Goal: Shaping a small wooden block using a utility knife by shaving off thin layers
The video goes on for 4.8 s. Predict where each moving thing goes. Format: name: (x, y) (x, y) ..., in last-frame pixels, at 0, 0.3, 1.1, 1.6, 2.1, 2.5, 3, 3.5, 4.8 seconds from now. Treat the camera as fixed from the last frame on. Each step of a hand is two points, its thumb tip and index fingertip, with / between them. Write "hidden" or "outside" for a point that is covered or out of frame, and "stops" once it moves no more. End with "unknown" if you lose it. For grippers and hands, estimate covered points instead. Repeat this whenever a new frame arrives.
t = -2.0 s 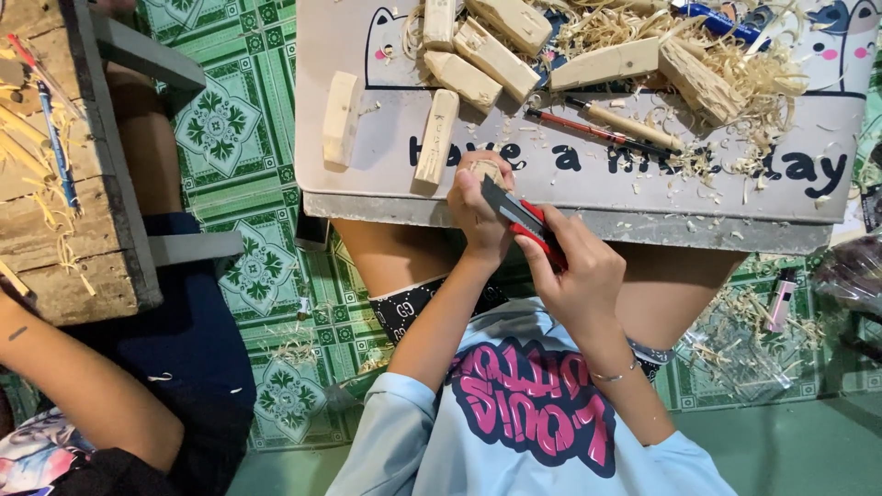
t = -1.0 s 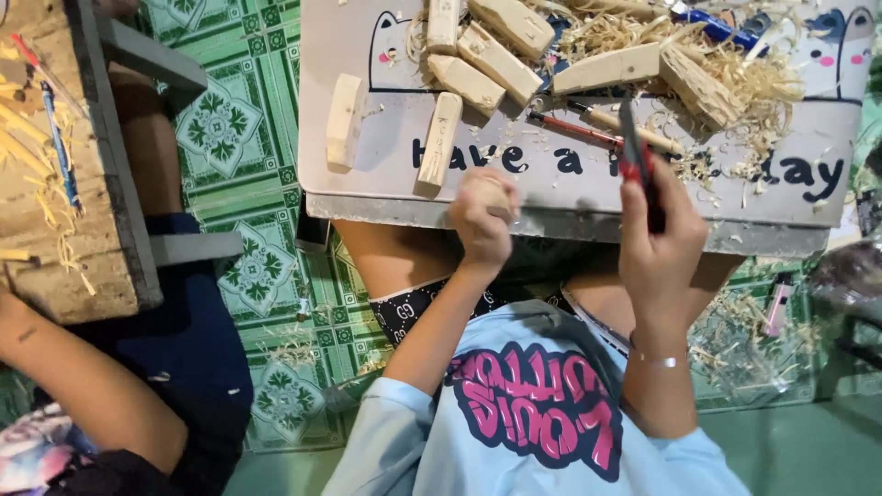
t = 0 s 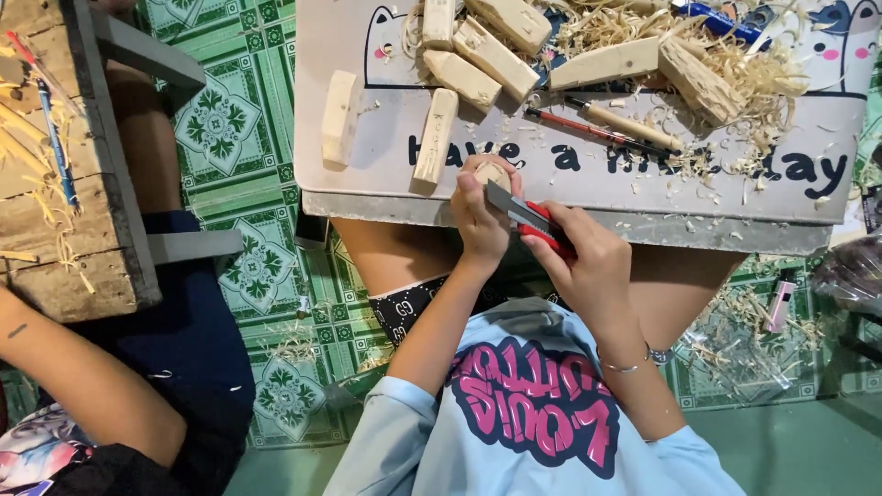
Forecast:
small pale wooden block: (492, 182) (493, 181) (523, 220) (487, 193) (504, 196) (497, 207) (501, 205) (497, 203) (498, 189)
red and black utility knife: (532, 220) (530, 221) (557, 173) (600, 197) (569, 211) (565, 217) (545, 233) (535, 243) (534, 231)
left hand: (456, 176)/(512, 170) (456, 176)/(511, 169) (508, 211)/(535, 198) (454, 201)/(508, 164) (500, 204)/(509, 180) (475, 218)/(502, 162) (484, 215)/(508, 189) (468, 209)/(517, 192) (464, 192)/(518, 188)
right hand: (524, 237)/(540, 204) (522, 238)/(537, 205) (546, 188)/(562, 169) (592, 217)/(592, 188) (555, 228)/(561, 199) (552, 232)/(561, 203) (532, 251)/(541, 214) (520, 258)/(531, 223) (516, 243)/(534, 213)

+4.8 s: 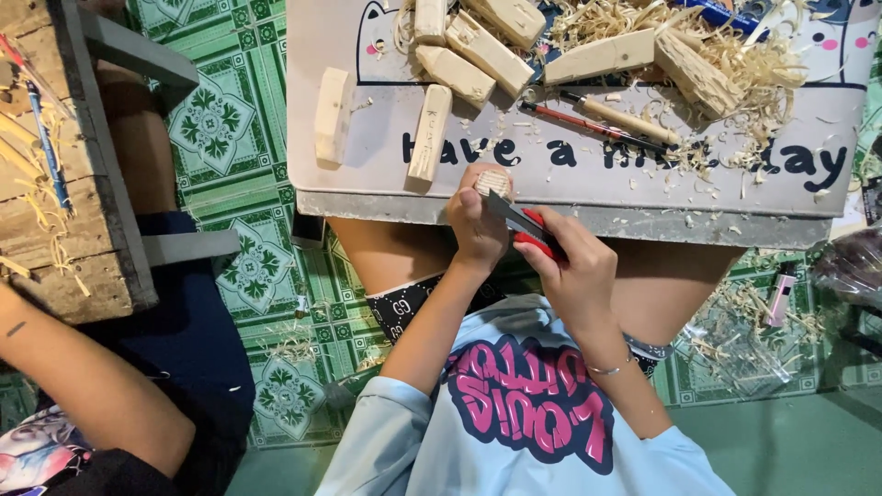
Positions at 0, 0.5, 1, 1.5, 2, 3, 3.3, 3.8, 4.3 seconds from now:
small pale wooden block: (492, 187) (470, 187) (479, 198) (474, 193) (470, 212) (482, 222) (482, 244) (491, 224) (500, 239)
red and black utility knife: (529, 229) (512, 228) (520, 240) (517, 237) (536, 245) (528, 259) (622, 219) (533, 264) (543, 266)
left hand: (457, 191)/(513, 186) (438, 196)/(488, 187) (451, 204)/(495, 192) (448, 201)/(486, 192) (440, 212)/(483, 205) (456, 226)/(492, 206) (460, 244)/(490, 232) (457, 196)/(507, 229) (473, 215)/(505, 267)
right hand: (510, 241)/(529, 211) (494, 247)/(519, 214) (499, 259)/(527, 228) (499, 253)/(522, 229) (522, 265)/(530, 237) (508, 282)/(528, 247) (622, 241)/(596, 223) (522, 287)/(543, 242) (526, 297)/(563, 248)

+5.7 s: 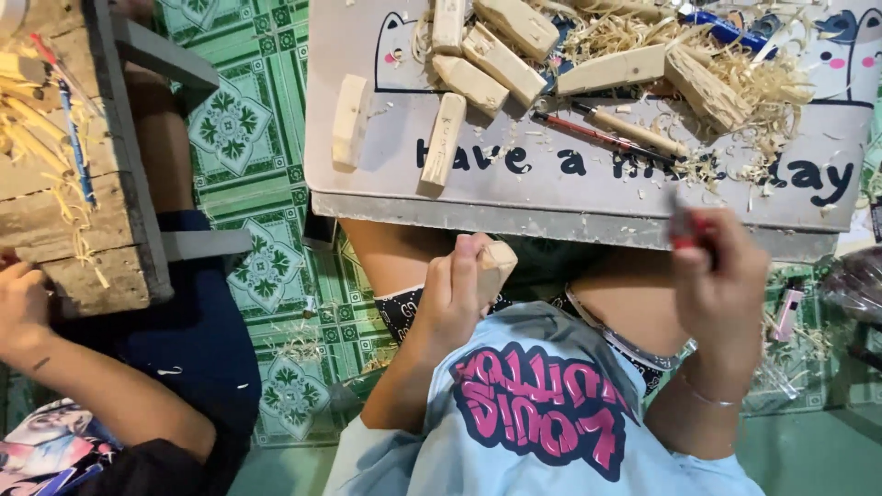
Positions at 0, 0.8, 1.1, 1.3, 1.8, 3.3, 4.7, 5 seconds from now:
small pale wooden block: (495, 266) (502, 276) (490, 279) (474, 265) (496, 254) (505, 271) stops
red and black utility knife: (688, 229) (578, 284) (592, 285) (603, 299) (600, 295) (551, 298) stops
left hand: (468, 243)/(506, 256) (534, 321)/(519, 243) (537, 294)/(515, 245) (458, 253)/(473, 215) (458, 227)/(490, 207) (526, 334)/(522, 247) (543, 309)/(520, 248) (558, 325)/(523, 247)
right hand: (676, 239)/(677, 226) (569, 324)/(572, 277) (598, 317)/(578, 282) (620, 352)/(564, 276) (507, 309)/(545, 264) (549, 330)/(541, 283) (536, 333)/(544, 285) (534, 334)/(541, 284)

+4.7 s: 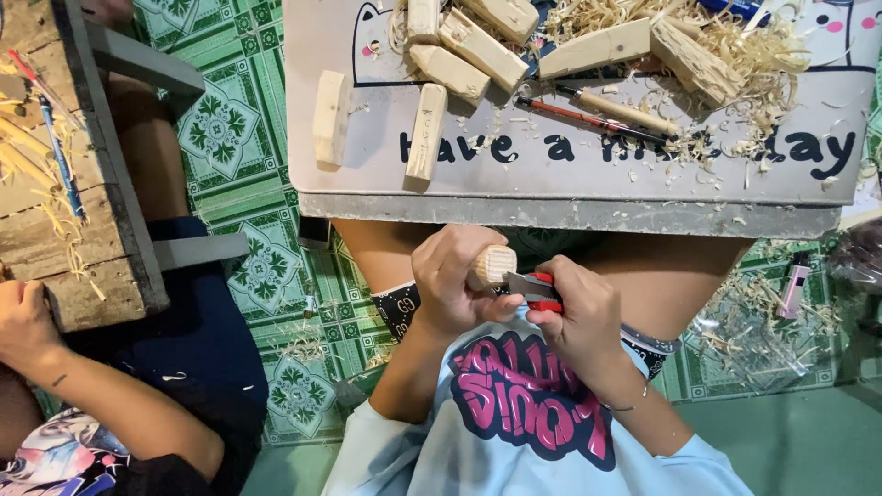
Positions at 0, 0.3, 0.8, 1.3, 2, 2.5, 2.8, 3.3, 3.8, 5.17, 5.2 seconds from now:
small pale wooden block: (492, 267) (492, 264) (498, 296) (489, 269) (491, 265) (477, 273) (487, 276) (490, 274) (488, 279) (514, 303) (514, 302)
red and black utility knife: (539, 291) (537, 288) (551, 258) (530, 296) (530, 294) (566, 269) (531, 299) (531, 298) (555, 281) (546, 277) (546, 276)
left hand: (530, 304)/(506, 241) (545, 320)/(509, 240) (557, 308)/(514, 270) (546, 318)/(506, 247) (539, 314)/(504, 241) (543, 310)/(489, 255) (546, 328)/(502, 257) (540, 323)/(506, 254) (552, 317)/(504, 258) (553, 318)/(523, 270) (559, 320)/(529, 273)
right hand: (526, 328)/(536, 276) (524, 329)/(533, 276) (551, 293)/(545, 259) (531, 327)/(530, 281) (525, 327)/(533, 283) (572, 308)/(554, 277) (540, 336)/(530, 287) (525, 330)/(538, 286) (563, 319)/(548, 280) (543, 312)/(544, 275) (545, 307)/(544, 270)

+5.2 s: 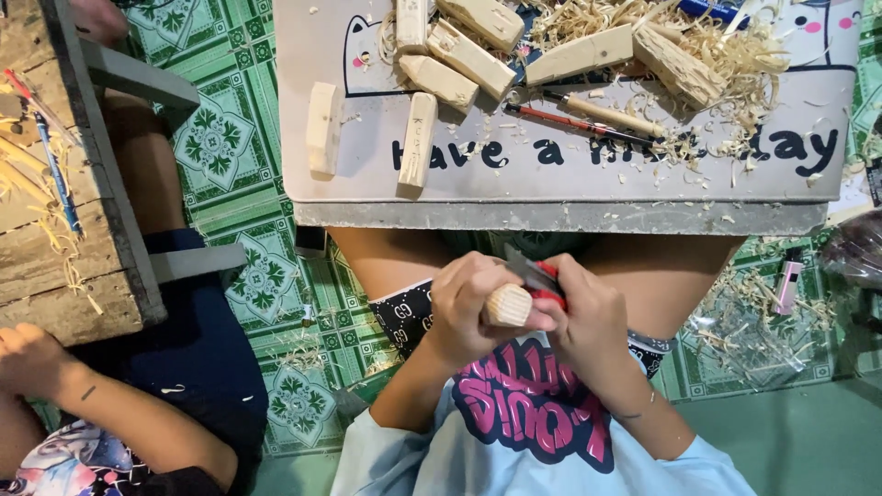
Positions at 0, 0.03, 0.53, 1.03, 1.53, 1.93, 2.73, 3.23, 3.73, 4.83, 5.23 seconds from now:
small pale wooden block: (507, 306) (507, 305) (490, 284) (488, 303) (481, 308) (484, 303) (488, 294) (481, 290) (480, 290) (490, 280) (471, 277)
red and black utility knife: (539, 280) (539, 278) (574, 295) (562, 311) (535, 335) (530, 331) (534, 318) (523, 316) (524, 315) (527, 300) (545, 282)
left hand: (546, 320)/(516, 273) (551, 321)/(521, 276) (515, 308)/(496, 249) (496, 335)/(499, 254) (514, 367)/(496, 272) (518, 369)/(499, 269) (527, 344)/(498, 267) (527, 341)/(499, 264) (534, 340)/(495, 267) (539, 326)/(497, 254) (531, 315)/(482, 254)
right hand: (536, 314)/(537, 277) (538, 309)/(537, 273) (584, 329)/(560, 297) (576, 350)/(544, 301) (546, 377)/(529, 312) (532, 373)/(529, 306) (529, 361)/(532, 297) (527, 358)/(518, 302) (522, 351)/(522, 298) (522, 330)/(523, 289) (555, 316)/(536, 287)

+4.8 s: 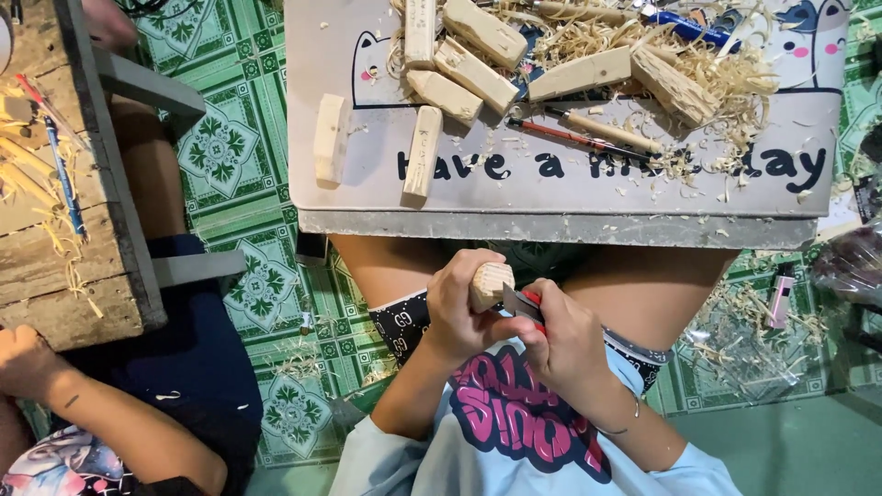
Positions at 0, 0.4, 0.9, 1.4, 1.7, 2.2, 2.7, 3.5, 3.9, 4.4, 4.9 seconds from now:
small pale wooden block: (491, 285) (472, 282) (480, 285) (487, 299) (485, 296) (482, 289) (488, 287) (491, 281) (492, 277) (494, 269) (469, 289)
red and black utility knife: (526, 306) (544, 288) (547, 305) (550, 314) (546, 317) (539, 314) (528, 314) (528, 303) (530, 298) (532, 283) (689, 230)
left hand: (540, 330)/(498, 260) (531, 319)/(483, 260) (519, 355)/(486, 248) (496, 331)/(495, 262) (492, 310)/(493, 260) (498, 308)/(480, 262) (537, 338)/(502, 251) (534, 320)/(501, 251) (535, 316)/(501, 251) (549, 298)/(512, 246) (519, 326)/(486, 261)
right hand: (522, 335)/(522, 295) (554, 321)/(535, 294) (560, 336)/(534, 306) (566, 346)/(532, 312) (561, 348)/(530, 316) (552, 343)/(529, 310) (523, 346)/(528, 295) (518, 332)/(537, 287) (511, 323)/(538, 285) (525, 325)/(541, 270) (702, 255)/(669, 225)

